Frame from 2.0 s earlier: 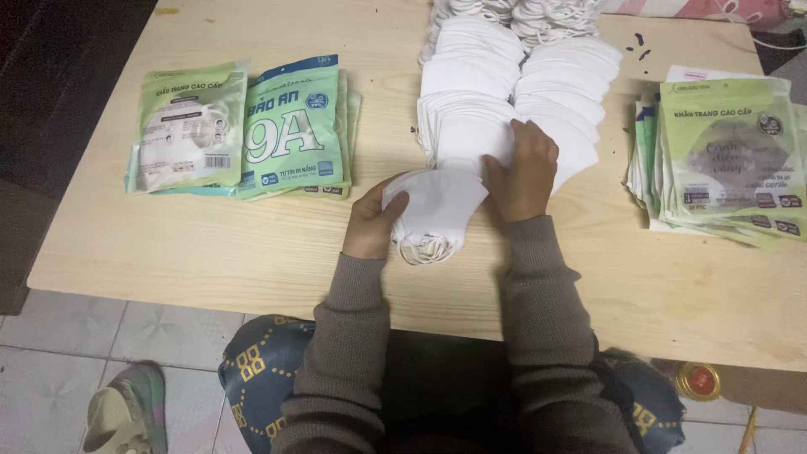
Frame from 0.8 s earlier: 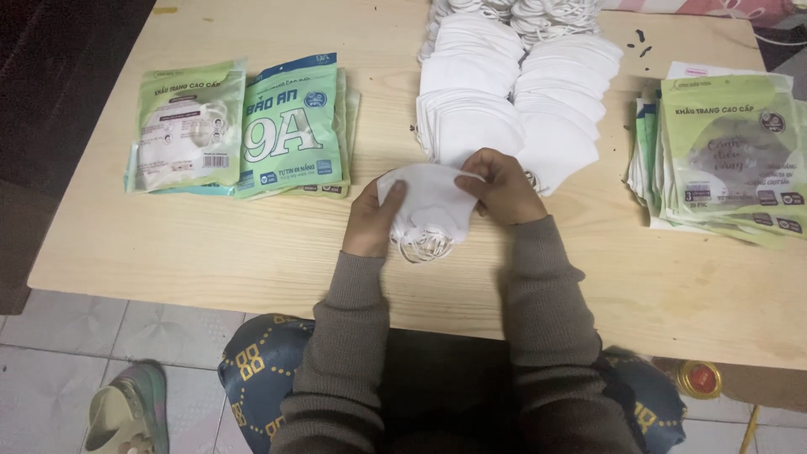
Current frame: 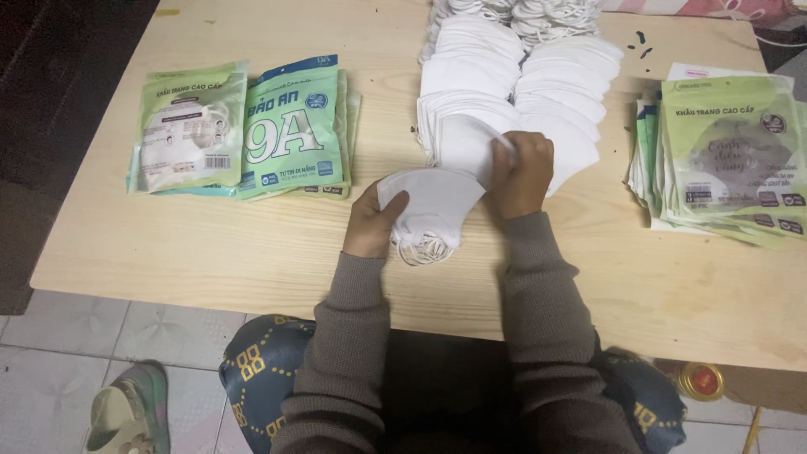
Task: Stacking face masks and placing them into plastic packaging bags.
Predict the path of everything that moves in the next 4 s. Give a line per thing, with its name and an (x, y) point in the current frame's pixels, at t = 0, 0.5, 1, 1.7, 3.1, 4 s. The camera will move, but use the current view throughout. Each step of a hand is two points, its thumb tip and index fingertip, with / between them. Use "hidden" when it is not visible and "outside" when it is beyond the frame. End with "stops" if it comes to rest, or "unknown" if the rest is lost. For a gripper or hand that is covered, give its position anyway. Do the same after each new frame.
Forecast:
stack of white face masks: (430, 208) (432, 204) (423, 215) (443, 216) (440, 234) (407, 232)
left hand: (407, 192)/(404, 174) (395, 182)/(402, 173) (391, 197)/(362, 168) (386, 198)/(418, 185) (433, 227)/(434, 195) (367, 176)/(390, 184)
right hand: (497, 136)/(504, 140) (464, 177)/(466, 169) (467, 198)/(456, 159) (442, 249)/(456, 193) (454, 233)/(469, 165) (419, 261)/(408, 204)

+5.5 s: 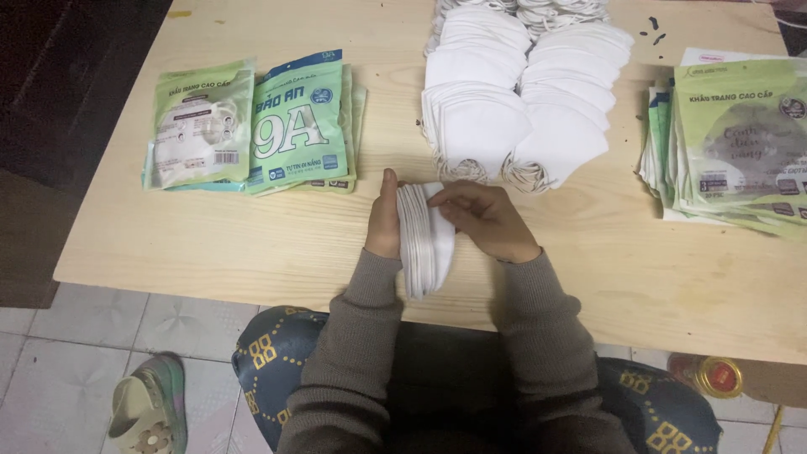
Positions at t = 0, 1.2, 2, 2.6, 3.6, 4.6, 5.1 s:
right hand: (440, 206)/(432, 200) (429, 220)/(421, 190) (433, 220)/(422, 203) (427, 221)/(421, 204) (424, 229)/(420, 200) (429, 233)/(419, 190) (425, 241)/(418, 199)

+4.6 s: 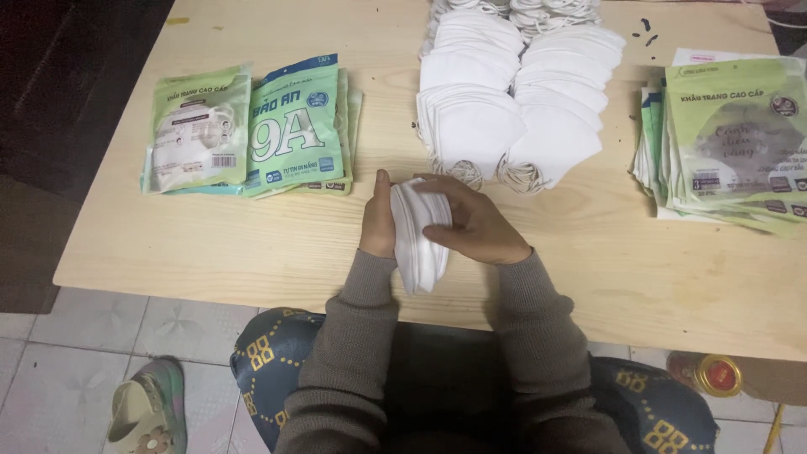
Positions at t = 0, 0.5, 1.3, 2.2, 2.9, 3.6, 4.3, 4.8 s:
stack of white face masks: (419, 233) (419, 232) (422, 233) (432, 185) (459, 189) (413, 174) (402, 179) (247, 260)
green plastic mask bag: (739, 127) (739, 127) (739, 127) (739, 127) (739, 127) (752, 123) (732, 86) (469, 281)
left hand: (386, 165)/(410, 180) (384, 167)/(405, 180) (388, 170)/(401, 176) (447, 209)/(422, 184) (457, 217)/(445, 190) (436, 193)/(434, 184) (428, 200)/(427, 182) (311, 286)/(329, 265)
right hand: (425, 233)/(414, 190) (421, 240)/(414, 199) (424, 221)/(418, 193) (464, 199)/(466, 159) (461, 210)/(485, 170) (654, 157)/(705, 133) (704, 126)/(707, 124) (510, 247)/(509, 255)

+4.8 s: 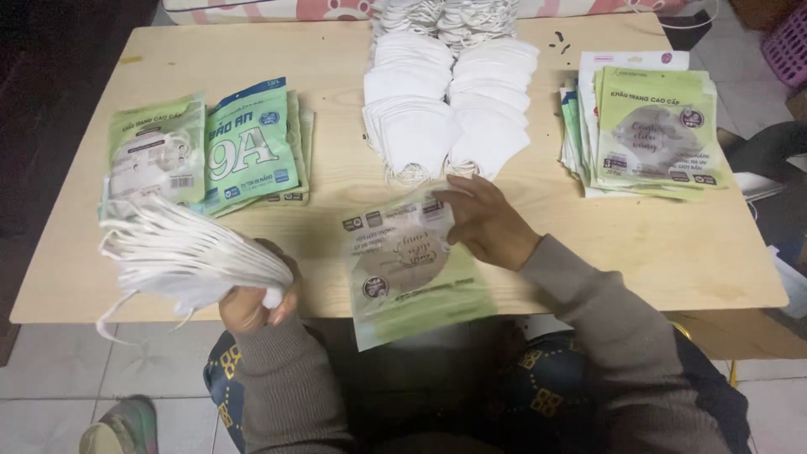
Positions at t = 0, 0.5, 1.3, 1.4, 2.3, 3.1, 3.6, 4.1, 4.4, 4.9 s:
stack of white face masks: (195, 256) (346, 230) (488, 221) (503, 213) (481, 225) (463, 245) (459, 249) (442, 256) (427, 262) (405, 265)
green plastic mask bag: (414, 265) (398, 265) (375, 244) (380, 242) (382, 250) (380, 257) (379, 254) (377, 268) (396, 269) (407, 274)
left hand: (261, 279)/(275, 256) (372, 255)/(370, 257) (435, 288)/(405, 237) (424, 289)/(406, 241) (406, 258)/(407, 255) (429, 257)/(422, 236) (421, 251)/(411, 228) (423, 249)/(418, 221) (447, 264)/(450, 229) (462, 269)/(461, 234)
right hand: (450, 233)/(452, 241) (423, 216)/(409, 183) (496, 220)/(492, 198) (502, 216)/(497, 182) (473, 228)/(472, 193) (471, 256)/(460, 231) (451, 255)/(446, 229) (431, 267)/(429, 242) (429, 269)/(423, 243) (452, 270)/(439, 269)

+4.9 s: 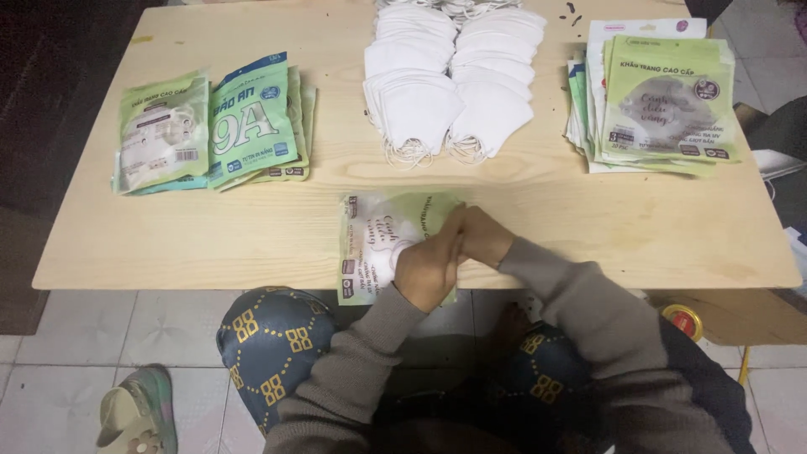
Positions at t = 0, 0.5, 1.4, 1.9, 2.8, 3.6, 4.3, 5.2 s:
stack of white face masks: (406, 245) (391, 240) (388, 240) (395, 204) (314, 107) (235, 108) stops
green plastic mask bag: (401, 247) (405, 243) (403, 243) (391, 183) (319, 97) (238, 100) stops
stack of white face masks: hidden hidden hidden hidden hidden (400, 114) (385, 110) (365, 158)
left hand: (460, 246)/(459, 211) (452, 312)/(437, 235) (433, 292)/(442, 261) (316, 175)/(337, 168) (263, 132)/(247, 114) (283, 147)/(281, 130) (331, 135)/(331, 125) (343, 136)/(353, 128)
right hand: (453, 250)/(440, 249) (447, 227)/(442, 216) (466, 176)/(444, 179) (428, 216)/(415, 194) (334, 85)/(370, 86) (410, 120)/(417, 84) (406, 98)/(408, 92) (386, 123)/(383, 114)

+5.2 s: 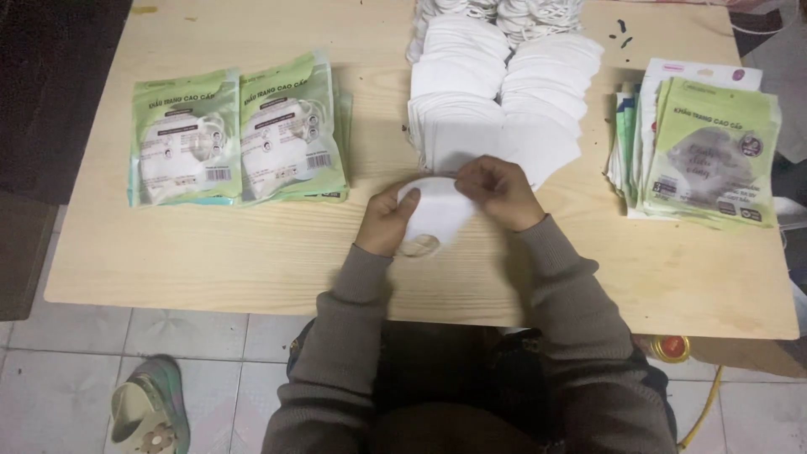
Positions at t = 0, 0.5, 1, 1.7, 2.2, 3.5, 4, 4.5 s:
stack of white face masks: (435, 212) (422, 215) (415, 208) (437, 221) (437, 220) (415, 214) (433, 218) (427, 214)
left hand: (415, 188)/(423, 177) (400, 190)/(411, 184) (386, 188)/(402, 181) (403, 191)/(421, 192) (399, 186)/(418, 183) (396, 183)/(410, 176) (409, 191)/(422, 183) (404, 189)/(415, 178)
right hand: (464, 180)/(461, 169) (479, 147)/(487, 135) (496, 172)/(504, 156) (453, 194)/(455, 184) (457, 192)/(456, 182) (477, 169)/(476, 160) (442, 187)/(443, 181) (465, 142)/(470, 119)

